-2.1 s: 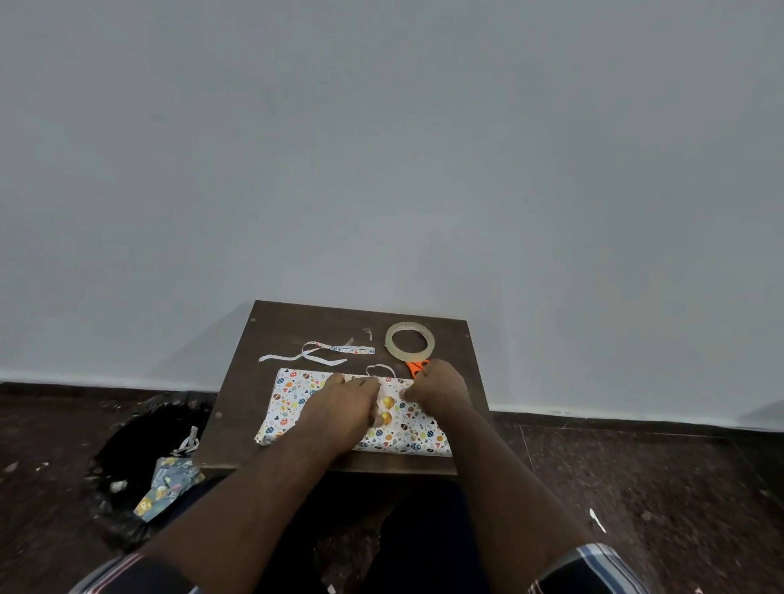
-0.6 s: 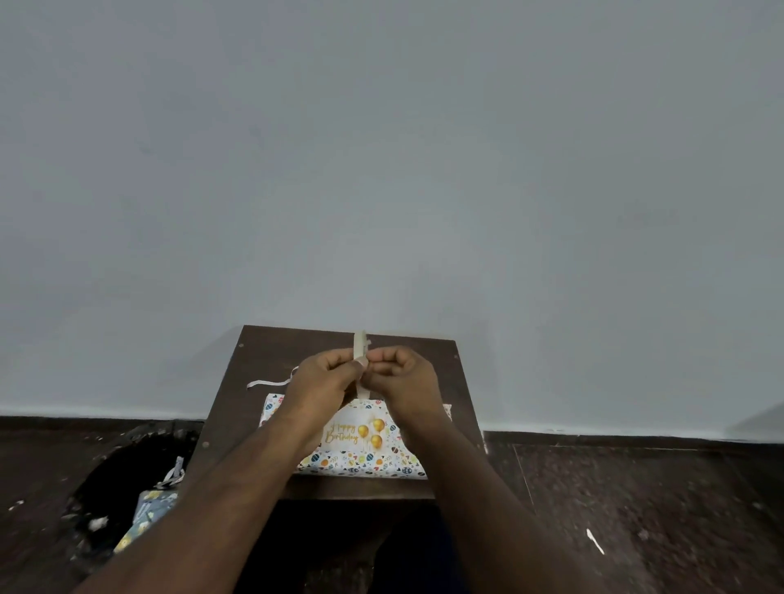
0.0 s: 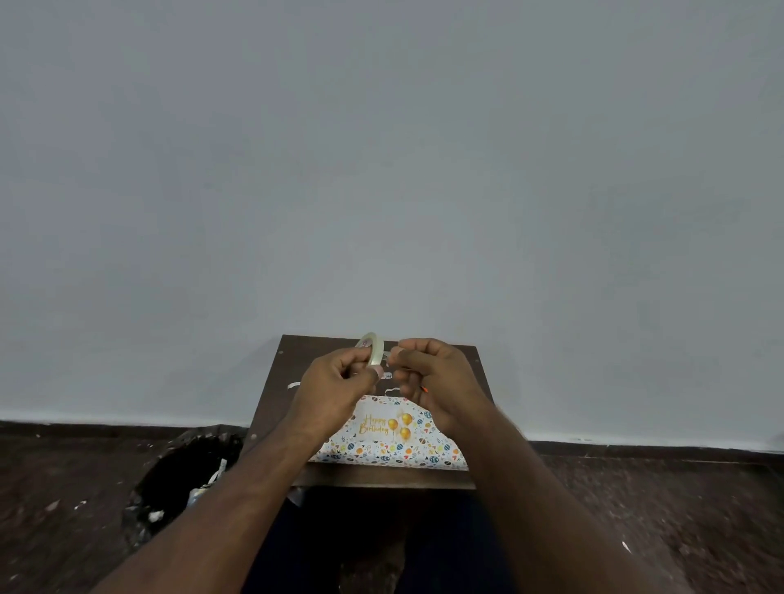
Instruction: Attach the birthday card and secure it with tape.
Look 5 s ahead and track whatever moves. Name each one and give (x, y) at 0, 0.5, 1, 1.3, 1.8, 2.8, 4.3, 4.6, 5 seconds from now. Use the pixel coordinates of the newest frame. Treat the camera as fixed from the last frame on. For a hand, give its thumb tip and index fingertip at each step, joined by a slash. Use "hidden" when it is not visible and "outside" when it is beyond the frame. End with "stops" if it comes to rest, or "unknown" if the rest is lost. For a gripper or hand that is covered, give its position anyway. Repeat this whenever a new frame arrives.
clear tape roll: (371, 358) (364, 387) (359, 400) (357, 401) (359, 405) stops
orange-handled scissors: (433, 383) (433, 383) (433, 383) (433, 383) (433, 383) (422, 379) (396, 371) (393, 365) (390, 358)
left hand: (380, 367)/(388, 355) (380, 380)/(373, 341) (370, 372)/(382, 351) (366, 356)/(373, 348) (367, 358)/(372, 350) (363, 371)/(367, 345) stops
right hand: (392, 356)/(395, 351) (392, 347)/(383, 342) (382, 346)/(379, 333) (351, 401)/(359, 352) (348, 399)/(349, 370) (434, 385)/(435, 387) (419, 390)/(399, 371) (417, 382)/(396, 363) (412, 373)/(390, 356)

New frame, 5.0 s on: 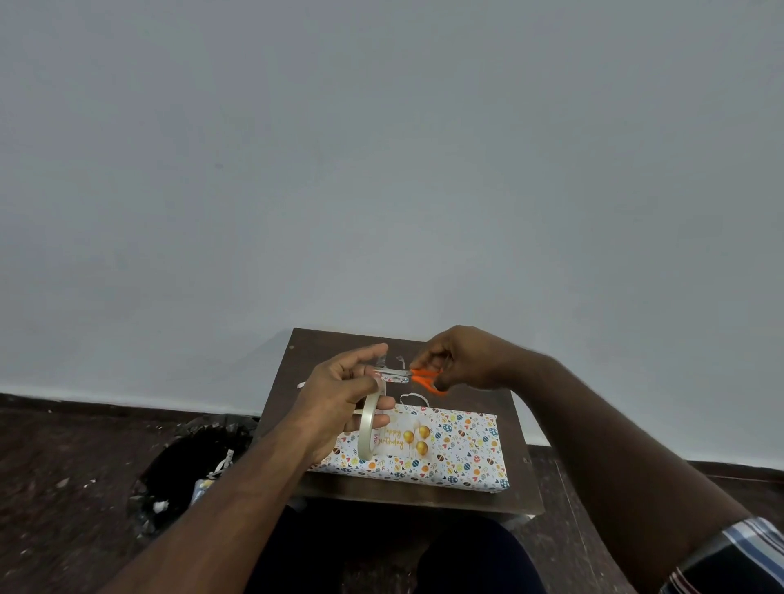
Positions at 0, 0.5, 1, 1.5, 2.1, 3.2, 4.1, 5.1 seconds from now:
clear tape roll: (369, 421) (365, 422) (361, 413) (368, 416) (373, 408) (384, 375) (447, 360) (447, 360)
orange-handled scissors: (414, 376) (419, 381) (449, 391) stops
cut piece of clear tape: hidden (372, 359) (354, 344) (360, 349) (357, 341) (347, 354) (365, 372) (375, 430)
left hand: (380, 384)/(389, 349) (373, 379)/(376, 346) (368, 373)/(357, 335) (376, 379)/(364, 339) (381, 380)/(359, 329) (377, 374)/(349, 344) (365, 405)/(372, 364) (349, 433)/(377, 421)
right hand: (434, 385)/(410, 365) (439, 394)/(421, 371) (461, 397)/(464, 398) (429, 364)/(426, 359) (391, 366)/(380, 347) (389, 401)/(387, 390) (412, 367)/(414, 356) (407, 439)/(416, 430)

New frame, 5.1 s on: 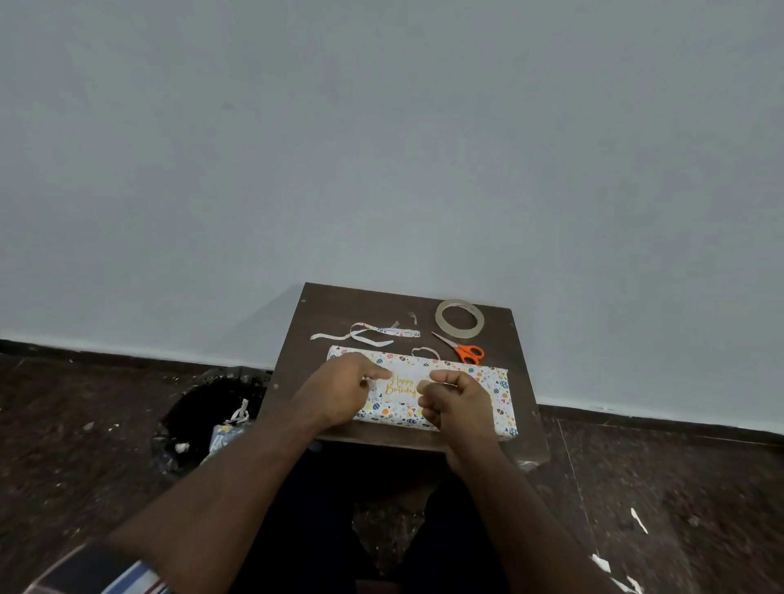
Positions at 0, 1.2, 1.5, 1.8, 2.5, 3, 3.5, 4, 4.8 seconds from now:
orange-handled scissors: (461, 349) (461, 349) (461, 349) (461, 349) (461, 349) (461, 349) (461, 349) (461, 349) (474, 311)
left hand: (363, 381)/(390, 371) (375, 382)/(387, 379) (379, 391)/(388, 383) (379, 393)/(388, 383) (376, 392)/(386, 390) (358, 384)/(385, 389) (389, 388)/(397, 367) (409, 361)/(414, 350) (425, 302)/(427, 297)
right hand: (420, 388)/(429, 379) (395, 406)/(399, 394) (394, 406)/(399, 397) (390, 400)/(400, 398) (398, 406)/(414, 396) (397, 407)/(413, 392) (434, 384)/(431, 374) (480, 344)/(470, 336) (470, 328)/(478, 325)

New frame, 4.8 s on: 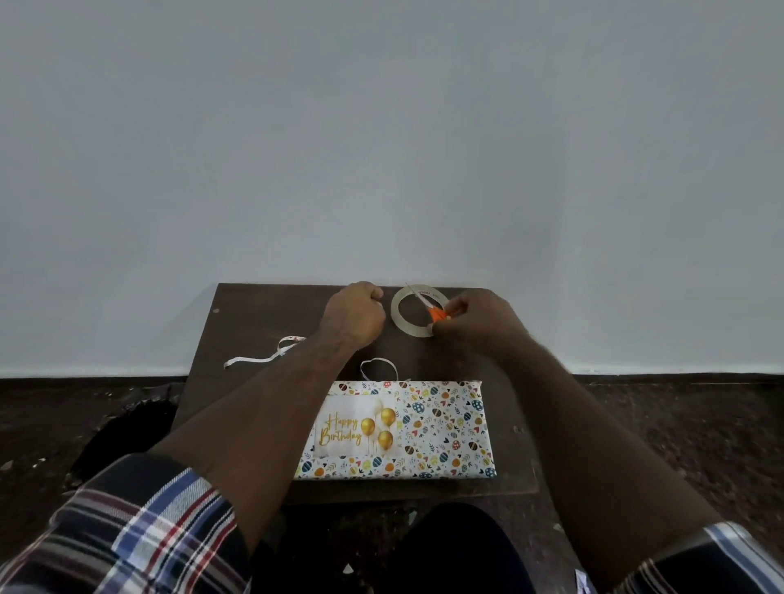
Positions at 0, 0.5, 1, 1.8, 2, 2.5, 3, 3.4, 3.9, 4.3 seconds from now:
clear tape roll: (420, 310) (422, 309) (423, 296) (418, 319) (420, 337) (497, 561) (494, 548) (483, 539) outside (486, 589)
orange-handled scissors: (434, 311) (422, 305) (426, 295) (425, 317) (428, 335) (503, 564) (501, 550) (492, 540) outside (496, 586)
brown cabinet door: hidden hidden hidden hidden hidden outside (323, 563) (313, 565) (295, 592) outside
left hand: (372, 300)/(376, 290) (384, 298)/(383, 295) (390, 287)/(394, 292) (386, 321)/(387, 324) (389, 342)/(389, 346) (403, 561)/(392, 522) (379, 565)/(397, 508) (371, 564)/(390, 507) (364, 578)/(372, 543) outside/(357, 576)
right hand: (431, 331)/(442, 323) (436, 308)/(454, 314) (436, 297)/(443, 305) (437, 315)/(439, 318) (439, 333)/(438, 339) (508, 553)/(518, 549) (516, 548)/(519, 531) (509, 536)/(511, 516) outside outside/(503, 589)

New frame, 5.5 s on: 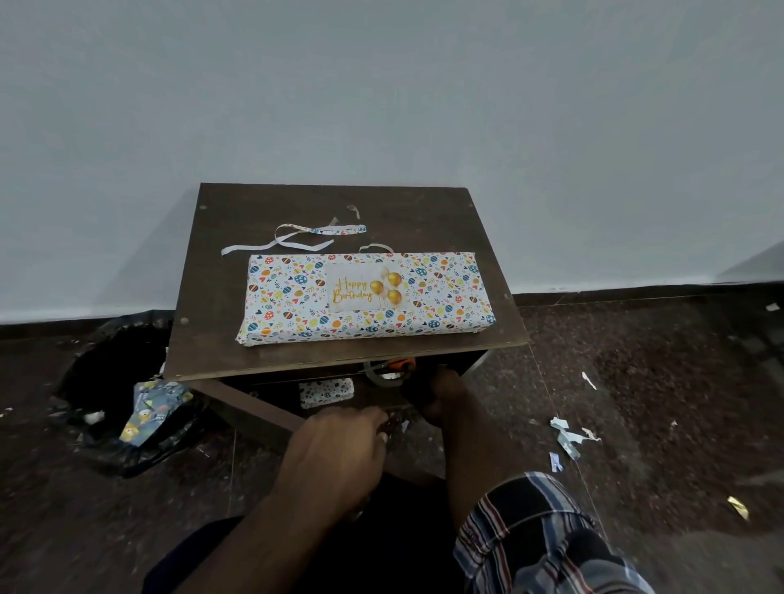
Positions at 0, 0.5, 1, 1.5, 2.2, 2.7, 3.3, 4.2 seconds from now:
brown cabinet door: (325, 447) (321, 448) (316, 434) (327, 419) (360, 392) (351, 393) stops
wrapping paper strips: (294, 238) (294, 238) (294, 238) (294, 238) (294, 238) (294, 238) (309, 231) (310, 186)
left hand: (387, 426)/(382, 410) (388, 425)/(385, 407) (368, 461)/(383, 460) (380, 459)/(391, 400) (378, 415)/(379, 359) (351, 285)/(359, 271) (291, 232)/(290, 224) (314, 180)/(319, 178)
right hand: (426, 368)/(416, 362) (417, 362)/(404, 360) (424, 434)/(422, 428) (464, 433)/(455, 424) (427, 416)/(424, 381) (432, 266)/(416, 254) (351, 217)/(340, 217) (314, 196)/(309, 178)

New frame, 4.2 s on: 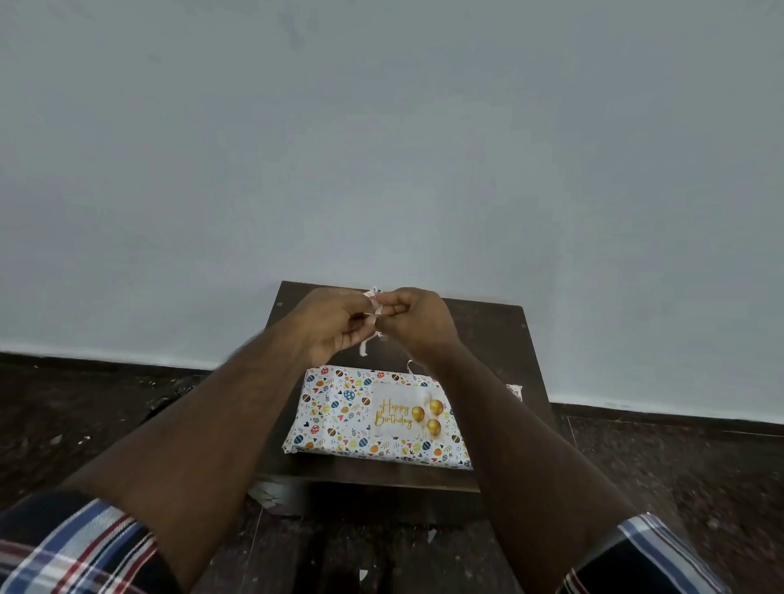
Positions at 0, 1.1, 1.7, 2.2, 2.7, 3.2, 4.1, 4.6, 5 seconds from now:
wrapping paper strips: (371, 315) (377, 312) (359, 306) (354, 305) (352, 308) (370, 308) (373, 305) stops
small clear tape scrap: hidden hidden (406, 321) (387, 329) (386, 334) hidden hidden hidden hidden
left hand: (376, 307)/(380, 306) (377, 305)/(382, 297) (353, 300)/(352, 294) (348, 298)/(345, 291) (348, 302)/(345, 294) (369, 302)/(365, 297) (374, 307)/(377, 305) (370, 302)/(374, 298) (373, 301)/(371, 291)
right hand: (373, 321)/(371, 304) (390, 303)/(398, 294) (406, 319)/(420, 332) (405, 326)/(399, 335) (400, 328)/(396, 335) (391, 313)/(387, 325) (388, 315)/(379, 319) (392, 313)/(385, 320) (400, 311)/(389, 299)

